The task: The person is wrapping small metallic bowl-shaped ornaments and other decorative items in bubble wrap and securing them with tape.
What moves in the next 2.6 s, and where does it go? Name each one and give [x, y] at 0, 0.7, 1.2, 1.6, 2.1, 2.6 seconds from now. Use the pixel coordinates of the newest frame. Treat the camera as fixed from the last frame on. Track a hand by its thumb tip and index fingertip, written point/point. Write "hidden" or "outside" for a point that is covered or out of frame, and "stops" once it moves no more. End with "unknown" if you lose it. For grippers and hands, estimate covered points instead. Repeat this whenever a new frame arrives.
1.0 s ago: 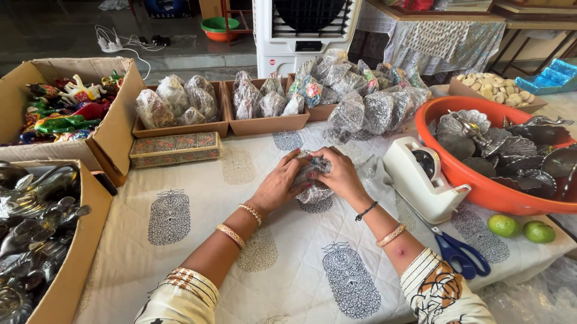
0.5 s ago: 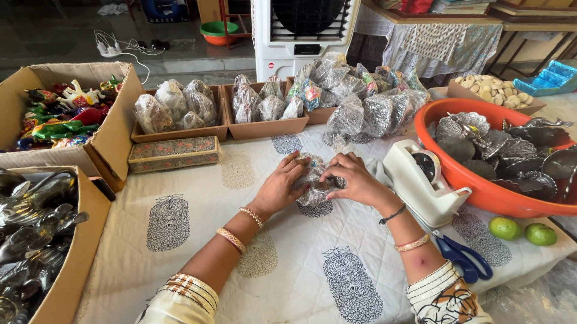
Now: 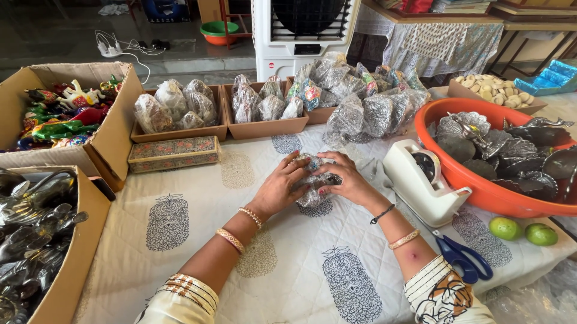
left hand: [307, 189]/[309, 174] [305, 188]/[308, 172] [301, 189]/[305, 171] [297, 187]/[301, 172] [297, 180]/[299, 171] [303, 182]/[299, 174]
right hand: [318, 194]/[317, 176] [333, 198]/[332, 169] [328, 178]/[334, 173] [322, 179]/[328, 174] [318, 188]/[313, 179] [317, 181]/[310, 165]

